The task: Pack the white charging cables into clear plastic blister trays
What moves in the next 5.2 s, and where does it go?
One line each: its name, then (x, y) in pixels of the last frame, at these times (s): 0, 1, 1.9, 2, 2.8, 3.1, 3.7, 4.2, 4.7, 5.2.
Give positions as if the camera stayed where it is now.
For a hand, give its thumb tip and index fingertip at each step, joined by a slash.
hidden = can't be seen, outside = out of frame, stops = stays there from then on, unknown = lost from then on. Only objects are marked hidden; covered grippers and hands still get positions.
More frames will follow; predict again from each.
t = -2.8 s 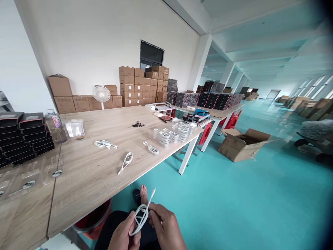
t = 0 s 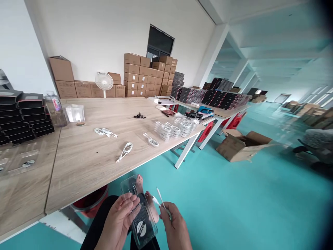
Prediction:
coiled white charging cable: (164, 208) (139, 224) (138, 226) (138, 224) (139, 225) (139, 227) (138, 234) (132, 232) (136, 227) (137, 229)
clear plastic blister tray: (139, 212) (132, 213) (131, 217) (132, 216) (133, 217) (133, 217) (134, 223) (129, 222) (132, 220) (133, 222)
left hand: (134, 199)/(130, 194) (133, 205)/(130, 207) (135, 203)/(130, 212) (134, 200)/(129, 209) (134, 200)/(133, 195) (133, 198)/(133, 195) (138, 203)/(138, 204) (134, 198)/(131, 203) (130, 196)/(128, 201) (132, 198)/(130, 205)
right hand: (160, 205)/(158, 212) (135, 216)/(138, 227) (139, 224)/(137, 226) (141, 222)/(137, 222) (143, 208)/(141, 215) (140, 207)/(137, 212) (143, 214)/(141, 225) (143, 231)/(138, 223) (144, 230)/(140, 218) (144, 232)/(139, 224)

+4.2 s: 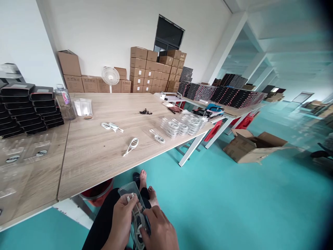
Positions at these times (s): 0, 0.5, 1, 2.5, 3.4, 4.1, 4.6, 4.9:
coiled white charging cable: (137, 224) (141, 220) (142, 222) (137, 215) (136, 227) (138, 233) (139, 237) (139, 238)
clear plastic blister tray: (135, 215) (138, 213) (139, 215) (135, 208) (135, 217) (138, 221) (140, 224) (140, 226)
left hand: (140, 193)/(137, 197) (136, 191)/(134, 195) (138, 193)/(136, 198) (137, 195)/(134, 188) (135, 202)/(136, 195) (141, 201)/(141, 201) (147, 206)/(148, 201) (145, 216)/(142, 211)
right hand: (148, 225)/(143, 216) (149, 223)/(145, 212) (149, 226)/(144, 218) (142, 225)/(141, 214) (145, 224)/(142, 215) (144, 210)/(142, 202) unknown

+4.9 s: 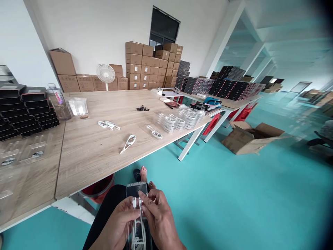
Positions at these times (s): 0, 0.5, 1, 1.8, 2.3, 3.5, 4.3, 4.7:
coiled white charging cable: (138, 231) (140, 234) (138, 235) (137, 235) (137, 236) (136, 219) (135, 213) (138, 205)
clear plastic blister tray: (138, 219) (141, 223) (140, 227) (138, 221) (139, 223) (133, 212) (133, 207) (134, 200)
left hand: (143, 210)/(140, 205) (149, 230)/(148, 214) (147, 246)/(148, 215) (147, 220)/(147, 203) (146, 224)/(150, 204) (136, 193)/(133, 187) (128, 190)/(129, 185) (130, 184)/(130, 179)
right hand: (145, 204)/(138, 191) (148, 211)/(145, 217) (148, 219)/(148, 236) (145, 203)/(143, 207) (144, 201)/(146, 184) (138, 216)/(139, 196) (140, 225)/(140, 207) (135, 231)/(149, 196)

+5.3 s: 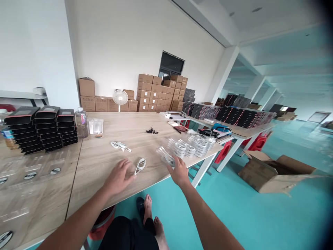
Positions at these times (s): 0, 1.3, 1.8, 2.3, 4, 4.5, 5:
coiled white charging cable: (140, 166) (156, 222) (159, 238) (156, 242) hidden hidden (163, 227)
clear plastic blister tray: (10, 225) (10, 225) (10, 225) (10, 225) (10, 225) (10, 225) (147, 232)
left hand: (134, 174)/(132, 163) (150, 222)/(147, 237) unknown
right hand: (170, 165)/(172, 155) (158, 211)/(152, 216) (168, 224)/(159, 223) (161, 234)/outside unknown

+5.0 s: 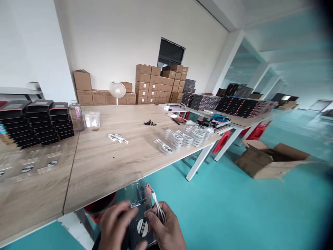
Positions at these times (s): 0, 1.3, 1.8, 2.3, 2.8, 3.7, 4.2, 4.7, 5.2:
coiled white charging cable: (159, 210) (156, 232) (148, 233) (146, 234) (144, 231) (146, 244) (145, 234) (148, 239) (146, 246)
clear plastic blister tray: (140, 215) (148, 227) (143, 228) (141, 228) (142, 224) (143, 234) (142, 229) (143, 229) (144, 234)
right hand: (147, 209)/(152, 214) (150, 227)/(153, 239) (143, 228)/(146, 240) (147, 231)/(144, 237) (149, 220)/(146, 228) (148, 229)/(150, 235) (154, 243)/(152, 237) (159, 243)/(157, 228) (153, 242)/(151, 226)

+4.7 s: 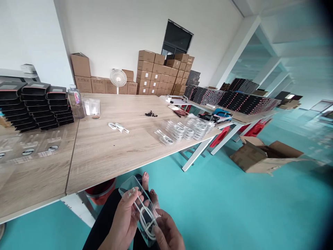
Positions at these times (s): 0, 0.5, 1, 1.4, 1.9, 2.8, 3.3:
coiled white charging cable: (146, 220) (145, 225) (143, 228) (143, 226) (144, 222) (169, 138) (166, 134)
clear plastic blister tray: (142, 211) (142, 215) (141, 217) (142, 216) (142, 213) (168, 136) (164, 133)
left hand: (138, 188)/(137, 188) (143, 193)/(141, 194) (146, 196)/(143, 198) (144, 202)/(143, 192) (143, 197)/(141, 189) (128, 142)/(124, 131) (127, 147)/(127, 140)
right hand: (156, 224)/(154, 211) (151, 222)/(149, 209) (147, 215)/(145, 197) (147, 226)/(143, 211) (148, 229)/(146, 205) (169, 146)/(173, 136) (166, 138)/(164, 132)

